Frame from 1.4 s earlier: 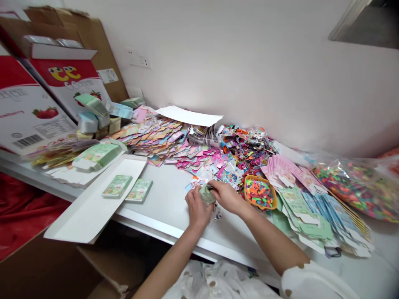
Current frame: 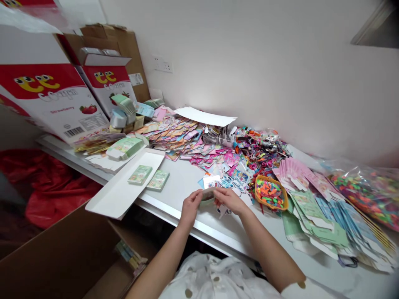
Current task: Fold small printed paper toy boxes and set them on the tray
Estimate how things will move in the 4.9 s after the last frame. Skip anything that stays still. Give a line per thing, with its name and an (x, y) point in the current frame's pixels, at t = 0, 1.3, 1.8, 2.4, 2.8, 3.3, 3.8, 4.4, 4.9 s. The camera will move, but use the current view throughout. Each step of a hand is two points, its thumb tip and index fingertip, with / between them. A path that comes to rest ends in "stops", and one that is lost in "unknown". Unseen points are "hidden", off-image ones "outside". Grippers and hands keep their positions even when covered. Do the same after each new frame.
small green printed paper box: (208, 197) (207, 197) (207, 197) (207, 197) (208, 196) (207, 197) (211, 198) (211, 198) (162, 168)
left hand: (201, 193)/(204, 190) (202, 198)/(206, 194) (200, 201)/(206, 197) (204, 201)/(207, 194) (205, 202)/(210, 195) (208, 203)/(208, 191) (211, 202)/(212, 188) (211, 202)/(212, 189) (164, 168)/(156, 164)
right hand: (214, 192)/(208, 193) (212, 196)/(206, 191) (213, 199)/(207, 191) (211, 201)/(206, 192) (213, 199)/(208, 188) (217, 197)/(212, 188) (221, 198)/(215, 192) (218, 199)/(214, 188) (246, 187)/(243, 187)

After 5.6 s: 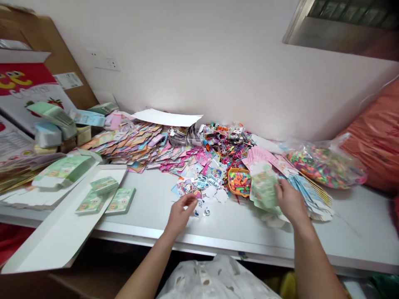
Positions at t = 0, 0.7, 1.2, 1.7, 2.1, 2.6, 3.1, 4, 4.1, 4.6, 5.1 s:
small green printed paper box: (264, 188) (180, 204) (178, 216) (179, 220) (180, 221) (182, 211) (174, 206) (178, 206) (176, 208) (174, 210) (172, 209)
small picture card: hidden hidden hidden hidden hidden (183, 190) (182, 188) (185, 198) (183, 200) (177, 205) hidden
left hand: (198, 200)/(198, 197) (168, 198)/(175, 195) (172, 209)/(176, 206) (176, 217)/(178, 210) (175, 221)/(179, 216) (162, 215)/(165, 203) (180, 211)/(168, 194) (182, 212)/(174, 195) (179, 213)/(172, 198) (178, 215)/(170, 198) (179, 213)/(166, 197)
right hand: (273, 187)/(271, 184) (186, 203)/(183, 203) (185, 205)/(182, 209) (185, 213)/(178, 210) (186, 215)/(179, 213) (193, 201)/(189, 197) (186, 191)/(182, 184) (193, 195)/(191, 191) (193, 196)/(189, 194) (186, 210)/(180, 204) (194, 174)/(196, 178)

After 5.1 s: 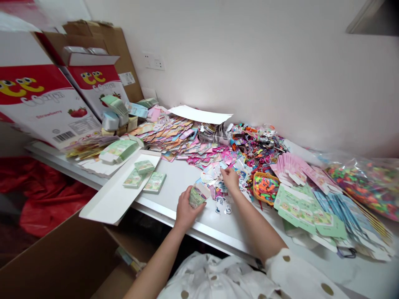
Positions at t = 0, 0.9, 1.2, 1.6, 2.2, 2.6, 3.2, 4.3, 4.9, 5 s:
small green printed paper box: (197, 198) (220, 195) (223, 194) (228, 194) (239, 192) (239, 194) (232, 189) (226, 186) (217, 184) (217, 184)
small orange plastic toy: hidden hidden hidden (265, 180) (246, 187) hidden hidden hidden hidden hidden
left hand: (203, 203)/(193, 186) (219, 202)/(219, 186) (225, 200)/(221, 182) (231, 201)/(227, 182) (242, 198)/(238, 180) (240, 201)/(238, 184) (236, 195)/(231, 178) (229, 190)/(224, 176) (224, 188)/(215, 175) (224, 188)/(215, 175)
right hand: (220, 170)/(221, 174) (228, 196)/(222, 196) (266, 185)/(264, 184) (267, 185)/(263, 186) (249, 187)/(246, 188) (250, 193)/(243, 194) (268, 177)/(264, 173) (249, 163)/(249, 161) (253, 154)/(255, 153) (251, 155)/(252, 154)

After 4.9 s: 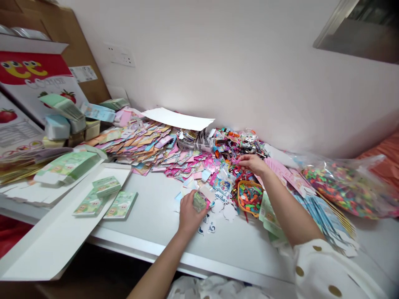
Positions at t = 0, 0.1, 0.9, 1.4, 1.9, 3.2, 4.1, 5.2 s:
small green printed paper box: (199, 201) (199, 201) (195, 204) (188, 211) (184, 216) (183, 219) (181, 223) (108, 177)
small green printed paper box: (284, 212) (284, 212) (284, 212) (284, 212) (284, 212) (284, 212) (284, 212) (203, 208)
pink wrapped trinket: (236, 162) (231, 164) (198, 208) (186, 215) (176, 219) hidden hidden hidden
left hand: (207, 205)/(197, 191) (207, 205)/(197, 191) (201, 212)/(190, 197) (191, 217)/(176, 204) (185, 221)/(172, 210) (172, 225)/(176, 217) (177, 236)/(180, 226) (206, 237)/(210, 205)
right hand: (237, 164)/(238, 163) (235, 167)/(235, 165) (199, 206)/(193, 208) (192, 224)/(183, 210) (182, 224)/(178, 222) (185, 222)/(180, 218) (189, 231)/(179, 222) (220, 219)/(212, 217)

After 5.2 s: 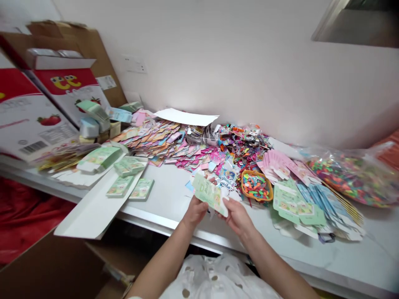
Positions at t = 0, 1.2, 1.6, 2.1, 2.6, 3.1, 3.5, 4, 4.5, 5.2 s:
small green printed paper box: (209, 195) (194, 204) (192, 197) (186, 198) (186, 200) (181, 206) (177, 210) (179, 212) (181, 213) (181, 216)
left hand: (210, 206)/(214, 185) (192, 205)/(194, 183) (188, 196)/(192, 191) (195, 202)/(185, 190) (186, 203)/(184, 192) (178, 202)/(180, 196) (176, 208)/(177, 201) (177, 210)/(177, 203) (179, 210)/(180, 204) (180, 212)/(182, 207)
right hand: (223, 197)/(216, 196) (196, 224)/(189, 197) (194, 207)/(197, 201) (194, 210)/(191, 207) (195, 196)/(189, 200) (189, 200)/(182, 199) (183, 203)/(179, 200) (183, 205)/(181, 205) (188, 206)/(184, 206) (189, 214)/(182, 206)

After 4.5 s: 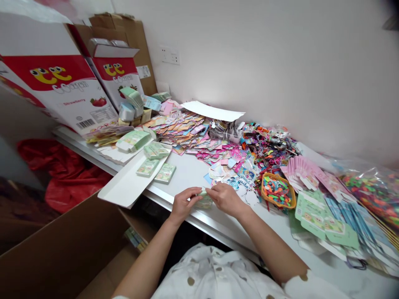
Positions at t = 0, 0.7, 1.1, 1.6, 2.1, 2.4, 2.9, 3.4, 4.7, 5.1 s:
small green printed paper box: (203, 199) (204, 202) (204, 202) (208, 198) (209, 201) (212, 197) (212, 194) (204, 188) (217, 185) (224, 192)
left hand: (201, 197)/(202, 192) (201, 199)/(203, 195) (203, 196)/(207, 193) (206, 189)/(208, 186) (206, 192)/(209, 186) (209, 189)/(211, 182) (212, 194)/(211, 177) (212, 199)/(205, 179) (221, 191)/(221, 173) (222, 198)/(224, 180)
right hand: (209, 194)/(205, 194) (210, 202)/(204, 193) (209, 202)/(206, 188) (214, 197)/(208, 186) (206, 210)/(213, 183) (208, 208)/(218, 184) (210, 206)/(217, 182) (222, 176)/(218, 182) (239, 183)/(236, 182) (230, 191)/(224, 190)

